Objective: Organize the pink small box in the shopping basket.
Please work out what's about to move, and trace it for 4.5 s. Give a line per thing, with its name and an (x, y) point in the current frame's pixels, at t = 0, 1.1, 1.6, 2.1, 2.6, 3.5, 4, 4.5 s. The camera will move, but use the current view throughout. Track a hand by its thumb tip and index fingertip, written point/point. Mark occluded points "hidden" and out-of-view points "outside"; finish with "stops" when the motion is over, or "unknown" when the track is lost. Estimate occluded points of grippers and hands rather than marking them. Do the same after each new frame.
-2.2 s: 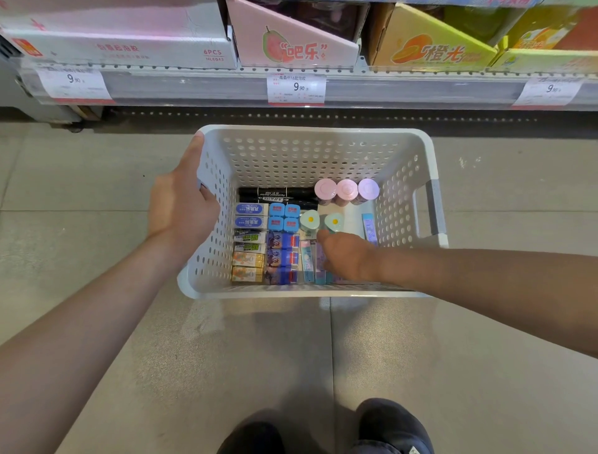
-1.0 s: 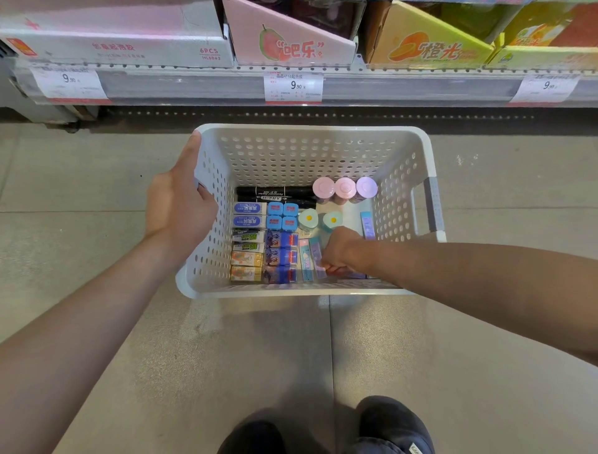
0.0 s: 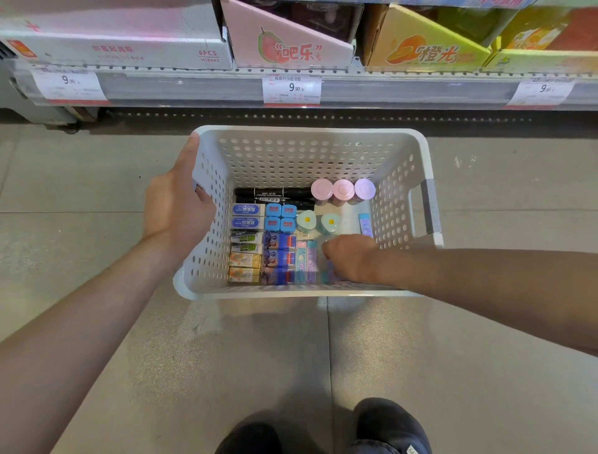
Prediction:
small pink and lilac box: (329, 271) (327, 256) (324, 260) stops
small blue box: hidden hidden hidden (350, 281) (338, 273) (315, 257) (343, 260) (332, 264)

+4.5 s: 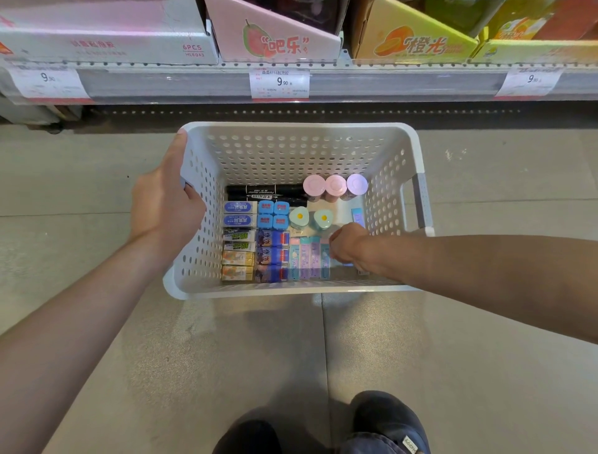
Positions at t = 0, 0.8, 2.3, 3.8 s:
small pink and blue box: (349, 258) (358, 262) (339, 259) (336, 267)
right hand: (347, 258)/(342, 255) (352, 256)/(346, 221) (343, 245)/(346, 245) (343, 257)/(346, 260)

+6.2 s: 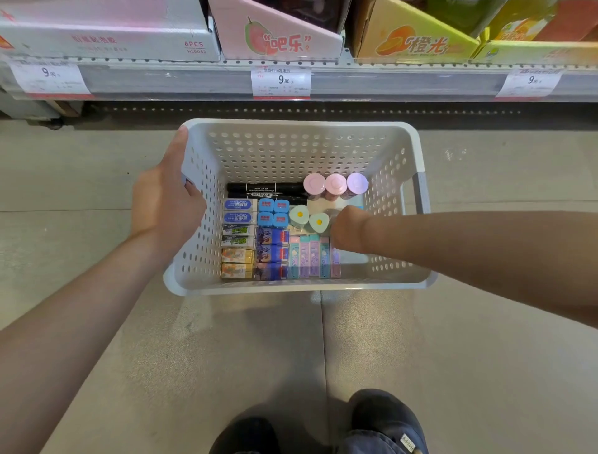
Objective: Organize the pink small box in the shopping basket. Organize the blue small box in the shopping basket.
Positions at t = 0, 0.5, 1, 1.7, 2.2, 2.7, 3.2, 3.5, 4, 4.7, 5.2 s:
small lilac and blue box: hidden (336, 234) (329, 221) (346, 224) (352, 253) (344, 260) (348, 253) stops

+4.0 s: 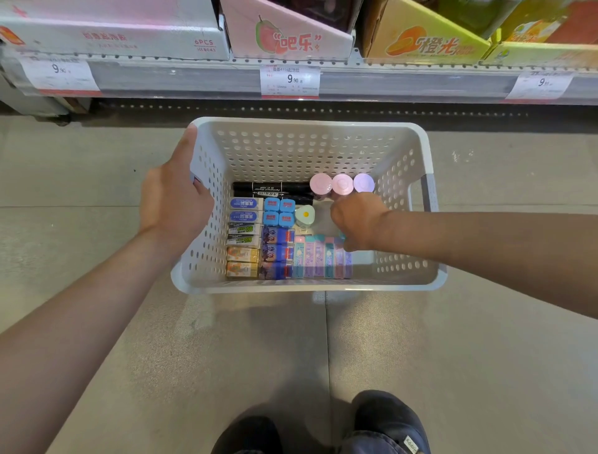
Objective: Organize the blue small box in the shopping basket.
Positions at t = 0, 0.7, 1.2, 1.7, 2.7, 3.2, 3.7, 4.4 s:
white perforated plastic basket: (308, 206) (308, 206) (308, 207) (307, 209) (343, 45) hidden hidden hidden
left hand: (189, 178)/(186, 120) (189, 179)/(186, 121) (190, 177)/(186, 120) (203, 186)/(200, 164) outside/(76, 11) unknown
right hand: (340, 234)/(346, 218) (327, 226)/(327, 204) (330, 226)/(324, 203) (392, 211)/(385, 178) outside unknown

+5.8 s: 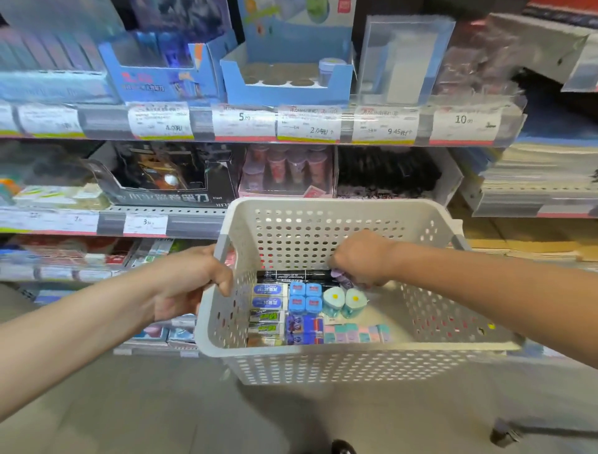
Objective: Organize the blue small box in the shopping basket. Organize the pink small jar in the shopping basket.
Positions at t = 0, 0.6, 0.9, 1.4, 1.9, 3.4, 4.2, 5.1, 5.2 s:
white perforated plastic basket: (341, 288) (348, 290) (343, 291) (328, 294) (320, 289) (330, 285) (335, 287) stops
small pink cup-shaped jar: (342, 277) (331, 275) (306, 217) (286, 178) (277, 170) stops
small pink cup-shaped jar: (354, 269) (354, 269) (354, 269) (354, 269) (354, 269) hidden (310, 171) (299, 173) (299, 173)
left hand: (226, 297)/(256, 268) (231, 311)/(253, 286) (223, 315)/(248, 292) (208, 312)/(234, 291) (202, 310)/(233, 287) (213, 299)/(245, 273) (218, 301)/(248, 274) stops
right hand: (351, 269)/(344, 268) (350, 258)/(346, 257) (318, 220)/(308, 204) (293, 172)/(296, 165) (282, 166)/(280, 166) (345, 270)/(350, 269) (310, 179)/(306, 160) (346, 264)/(354, 266) (367, 279)/(376, 279)

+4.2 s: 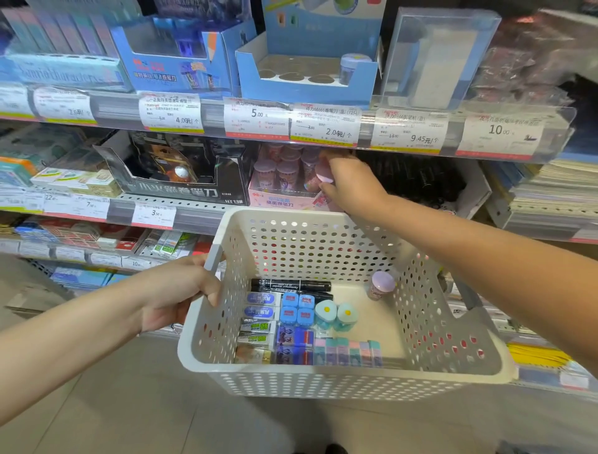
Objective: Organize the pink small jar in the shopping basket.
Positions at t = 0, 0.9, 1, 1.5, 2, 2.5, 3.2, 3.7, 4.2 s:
white perforated plastic basket: (338, 301) (340, 301) (342, 302) (346, 300) (346, 300) (345, 298) (342, 297) (342, 282) (358, 257)
teal jar with daisy lid: (325, 314) (325, 314) (325, 314) (325, 314) (325, 314) (325, 314) (325, 314) (325, 314) (327, 267)
small pink cup-shaped jar: (323, 174) (311, 177) (311, 177) (311, 177) (311, 177) (311, 177) (311, 177) (311, 177) hidden
small lilac cup-shaped jar: (380, 285) hidden hidden hidden (346, 180) (336, 173) (332, 179) (332, 171) hidden
left hand: (213, 307)/(249, 278) (216, 307)/(247, 282) (216, 308)/(248, 283) (220, 305)/(254, 279) (222, 304)/(254, 279) (216, 305)/(251, 276) (207, 301)/(247, 271) (193, 279)/(231, 258) (199, 242)/(245, 218)
right hand: (323, 182)/(320, 161) (353, 276)/(362, 279) (374, 293)/(385, 293) (383, 282)/(378, 280) (342, 181)/(348, 169) (336, 174)/(337, 167) (345, 176)/(337, 174) (333, 266)/(334, 255) (334, 277)/(327, 251)

